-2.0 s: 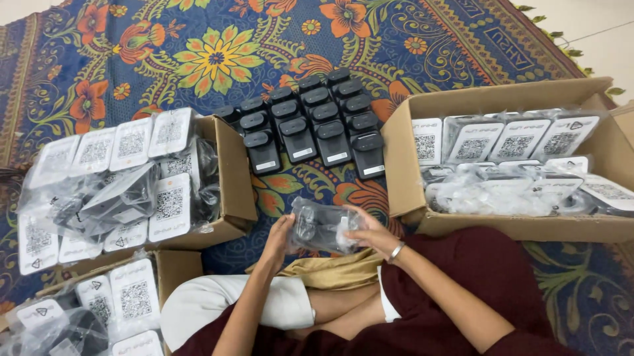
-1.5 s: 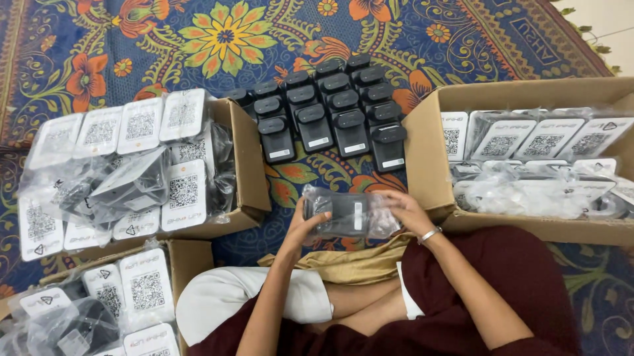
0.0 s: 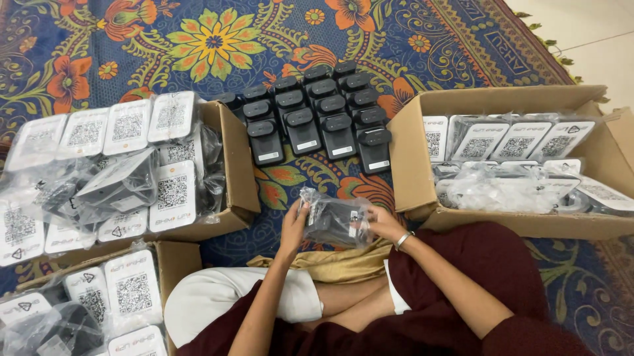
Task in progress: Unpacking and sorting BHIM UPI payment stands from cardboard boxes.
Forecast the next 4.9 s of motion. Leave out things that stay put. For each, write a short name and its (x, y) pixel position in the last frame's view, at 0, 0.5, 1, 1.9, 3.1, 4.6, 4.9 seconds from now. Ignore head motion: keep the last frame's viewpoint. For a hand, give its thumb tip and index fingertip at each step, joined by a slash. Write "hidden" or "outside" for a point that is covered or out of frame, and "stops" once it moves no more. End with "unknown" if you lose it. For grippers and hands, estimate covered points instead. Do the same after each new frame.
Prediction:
black and white QR payment stand: (335, 222) (345, 223) (361, 175) (354, 161) stops
clear plastic bag: (335, 220) (298, 211) (299, 189) (324, 202) hidden hidden hidden
black and white QR payment stand: (477, 141) (477, 141) (477, 141) (477, 141) (477, 141) (468, 142) (457, 138)
clear plastic bag: (477, 141) (477, 141) (477, 141) (477, 141) (477, 141) (468, 142) (457, 138)
pile of empty plastic bags: (495, 190) (495, 190) (495, 190) (495, 190) (544, 185) (533, 192) (533, 192)
left hand: (306, 205)/(309, 196) (247, 200)/(254, 202) (247, 208)/(254, 208) (276, 202)/(283, 205) (503, 195)/(494, 197) (482, 139)/(471, 110) (471, 162)/(478, 140)
right hand: (354, 226)/(352, 215) (366, 220)/(369, 212) (372, 187)/(370, 188) (369, 174)/(374, 180) (542, 156)/(542, 152) (495, 154)/(515, 144) (503, 154)/(521, 145)

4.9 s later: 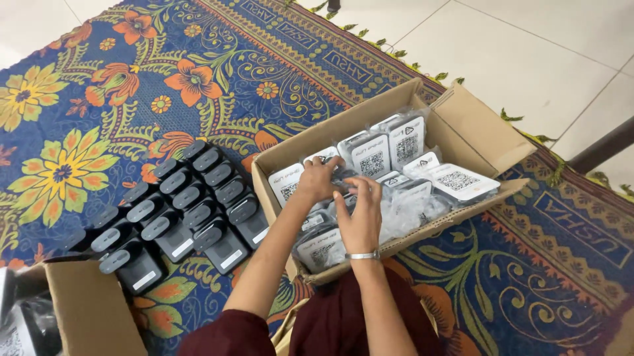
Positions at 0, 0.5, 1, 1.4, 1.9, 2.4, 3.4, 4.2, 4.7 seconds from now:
black and white QR payment stand: (325, 168) (228, 215) (190, 317) (221, 307) (236, 318) (255, 272) (179, 239) (182, 247) (182, 247)
clear plastic bag: (325, 168) (240, 212) (205, 310) (234, 301) (197, 319) (159, 314) (118, 309) (172, 300) (249, 301)
left hand: (344, 190)/(342, 164) (185, 226)/(210, 217) (152, 325)/(177, 311) (182, 312)/(211, 304) (154, 323)/(179, 315) (113, 351)/(141, 327) (121, 340)/(129, 324) (176, 318)/(176, 307) (254, 316)/(250, 299)
right hand: (336, 195)/(348, 179) (316, 197)/(319, 187) (243, 291)/(243, 272) (253, 288)/(255, 287) (253, 315)/(251, 306) (264, 263)/(276, 257) (187, 262)/(179, 254) (202, 323)/(187, 288) (249, 282)/(256, 286)

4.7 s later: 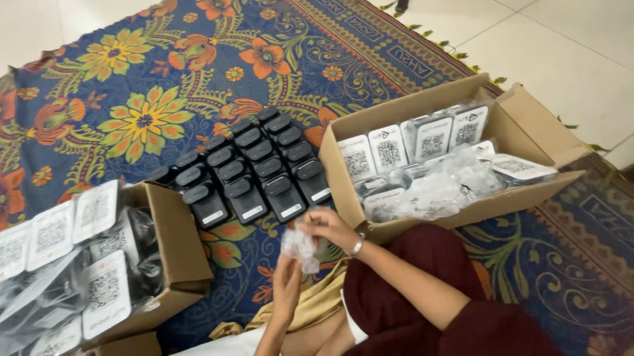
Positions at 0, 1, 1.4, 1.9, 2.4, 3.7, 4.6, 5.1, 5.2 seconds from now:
black and white QR payment stand: (371, 186) (371, 186) (371, 186) (376, 181) (346, 190) (267, 256) (247, 227) (253, 214) (257, 213)
clear plastic bag: (371, 186) (371, 186) (371, 186) (376, 181) (344, 191) (281, 255) (146, 244) (150, 240) (151, 240)
pile of empty plastic bags: (441, 185) (449, 173) (438, 181) (460, 176) stops
left hand: (302, 261)/(299, 247) (418, 215)/(416, 210) (398, 188)/(407, 184) (405, 213)/(398, 193) (313, 183)/(319, 174) (232, 241)/(246, 255) (158, 260)/(149, 251) (163, 257)/(154, 251) (164, 256)/(155, 250)
right hand: (305, 227)/(310, 233) (454, 167)/(462, 168) (446, 172)/(453, 170) (459, 160)/(470, 156) (406, 155)/(410, 151) (288, 253)/(293, 246) (278, 248)/(266, 231) (269, 223)/(264, 218) (271, 224)/(265, 216)

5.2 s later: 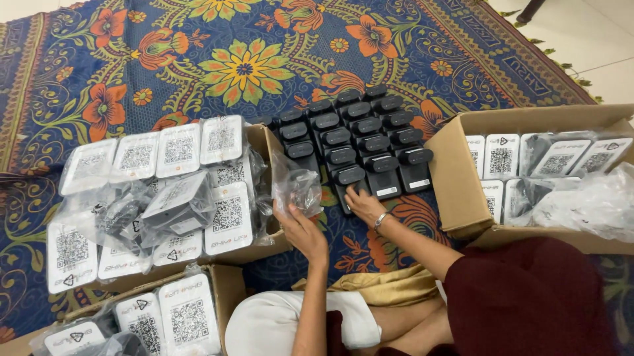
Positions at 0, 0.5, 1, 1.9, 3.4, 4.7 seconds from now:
black and white QR payment stand: (352, 189) (349, 187) (366, 188) stops
clear plastic bag: (296, 186) (299, 187) (314, 208) (555, 201) hidden hidden
black and white QR payment stand: (491, 201) (491, 201) (491, 201) (491, 201) (509, 164) (405, 255)
clear plastic bag: (491, 201) (491, 201) (491, 201) (491, 201) (506, 166) (400, 254)
pile of empty plastic bags: (586, 203) (586, 203) (586, 203) (586, 203) (523, 203) (569, 204)
left hand: (291, 206)/(277, 197) (296, 205)/(281, 198) (310, 218)/(298, 206) (531, 209)/(529, 191) (503, 187)/(506, 143) (355, 245)/(365, 241)
right hand: (355, 203)/(350, 194) (353, 201)/(346, 189) (366, 241)/(353, 212) (552, 202)/(560, 186) (487, 217)/(483, 220) (454, 261)/(440, 255)

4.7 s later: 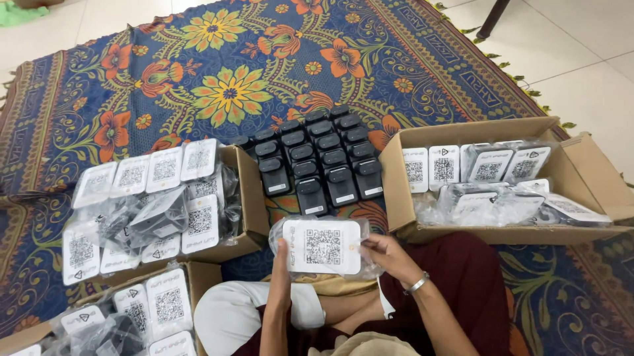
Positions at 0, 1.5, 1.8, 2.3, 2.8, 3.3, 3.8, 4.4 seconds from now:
black and white QR payment stand: (322, 246) (311, 220) (277, 190) (277, 176) (284, 186) stops
clear plastic bag: (325, 246) (226, 194) (230, 189) (231, 183) (236, 188) (241, 190) (300, 211) (348, 235)
left hand: (281, 239)/(298, 237) (227, 219)/(215, 205) (229, 216)/(217, 202) (232, 211)/(223, 199) (237, 211)/(227, 199) (247, 221)/(239, 201) (285, 227)/(289, 222) (338, 236)/(339, 221)
right hand: (359, 250)/(353, 246) (318, 233)/(317, 216) (287, 212)/(272, 196) (279, 202)/(270, 188) (282, 207)/(276, 191) (301, 243)/(290, 230) (364, 229)/(368, 202) (358, 260)/(357, 232)

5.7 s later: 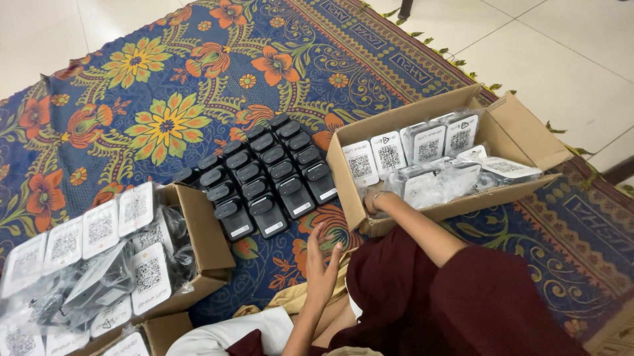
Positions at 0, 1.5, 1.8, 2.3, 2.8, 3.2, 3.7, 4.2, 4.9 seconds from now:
QR payment stand in plastic bag: (428, 144) (385, 137) (431, 108) (367, 199) (300, 277) (256, 269) (224, 285) (246, 282) (257, 271)
left hand: (339, 245)/(321, 223) (316, 246)/(298, 224) (321, 244)/(304, 223) (279, 233)/(277, 211) (285, 261)/(287, 247) (230, 270)/(240, 253) (187, 295)/(202, 268) (192, 297)/(212, 267) (204, 293)/(223, 263)
right hand: (375, 211)/(374, 206) (404, 115)/(396, 120) (467, 102)/(451, 94) (395, 149)/(380, 159) (292, 243)/(282, 220) (324, 261)/(314, 253) (310, 285)/(309, 282) (301, 275)/(294, 276) (316, 290)/(301, 267)

